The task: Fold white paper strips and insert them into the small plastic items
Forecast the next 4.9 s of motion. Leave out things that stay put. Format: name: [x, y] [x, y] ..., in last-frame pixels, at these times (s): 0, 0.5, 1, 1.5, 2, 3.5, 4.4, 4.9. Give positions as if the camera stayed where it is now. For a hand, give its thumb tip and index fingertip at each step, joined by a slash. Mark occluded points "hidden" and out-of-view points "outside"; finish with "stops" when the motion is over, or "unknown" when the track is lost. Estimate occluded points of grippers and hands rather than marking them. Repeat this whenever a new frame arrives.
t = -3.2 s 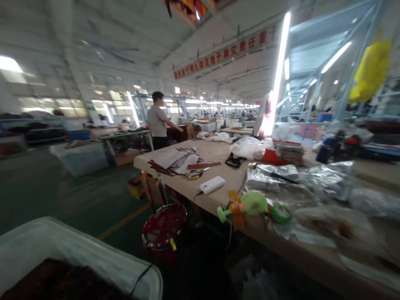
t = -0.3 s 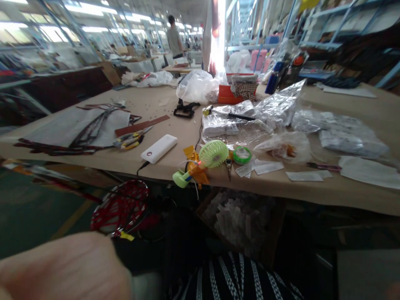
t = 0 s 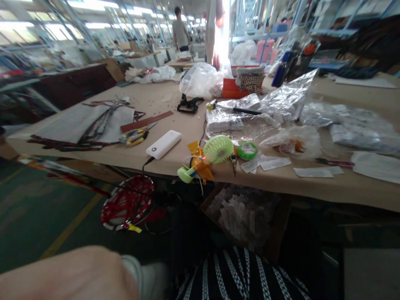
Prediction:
white paper label strip: hidden hidden hidden [249, 163] [250, 164] [255, 199] [254, 202] [253, 203]
white paper label strip: [276, 163] [276, 163] [276, 163] [276, 163] [276, 163] [274, 175] hidden hidden

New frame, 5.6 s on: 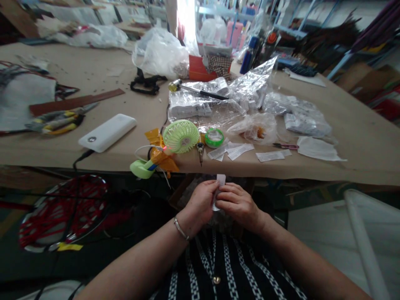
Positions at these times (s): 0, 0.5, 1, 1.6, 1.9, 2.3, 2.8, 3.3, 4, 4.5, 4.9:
white paper label strip: [218, 193] [219, 197] [215, 205] [216, 216] [214, 221] [216, 227] [212, 224] [202, 198] [201, 175] stops
left hand: [224, 182]/[223, 185] [224, 185]/[227, 186] [226, 194]/[227, 200] [226, 205]/[228, 211] [223, 208]/[226, 215] [225, 214]/[228, 221] [221, 209]/[225, 216] [207, 195]/[210, 206] [198, 171]/[203, 174] stops
right hand: [222, 204]/[216, 207] [229, 188]/[229, 182] [224, 189]/[223, 188] [224, 207]/[216, 201] [223, 208]/[218, 192] [225, 214]/[218, 201] [223, 208]/[220, 196] [205, 191]/[206, 194] [203, 171]/[204, 174] stops

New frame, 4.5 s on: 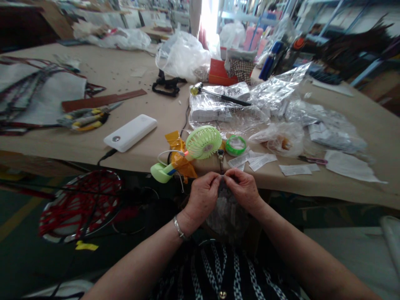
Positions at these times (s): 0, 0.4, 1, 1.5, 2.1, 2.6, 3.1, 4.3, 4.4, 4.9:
white paper label strip: [238, 161] [238, 161] [238, 161] [238, 161] [241, 191] [240, 199] [246, 198] [245, 205] stops
white paper label strip: [263, 161] [263, 161] [263, 161] [263, 161] [263, 161] [260, 162] [247, 196] hidden hidden hidden
white paper label strip: [296, 170] [296, 170] [296, 170] [296, 170] [296, 170] [296, 170] [296, 170] [294, 169] [286, 176] [246, 202]
left hand: [220, 179]/[223, 182] [220, 177]/[223, 182] [217, 190]/[220, 190] [222, 196]/[225, 200] [238, 179]/[245, 183] [244, 187]/[246, 188] [252, 188]/[253, 188] [249, 193]/[252, 194] [251, 193]/[254, 194] [254, 192]/[252, 194]
right hand: [226, 178]/[224, 180] [225, 177]/[224, 179] [237, 177]/[236, 176] [240, 171]/[236, 170] [247, 199]/[243, 200] [258, 173]/[254, 168] [251, 207]/[248, 209] [299, 182]/[294, 178] [287, 191]/[283, 187] [249, 216]/[245, 218]

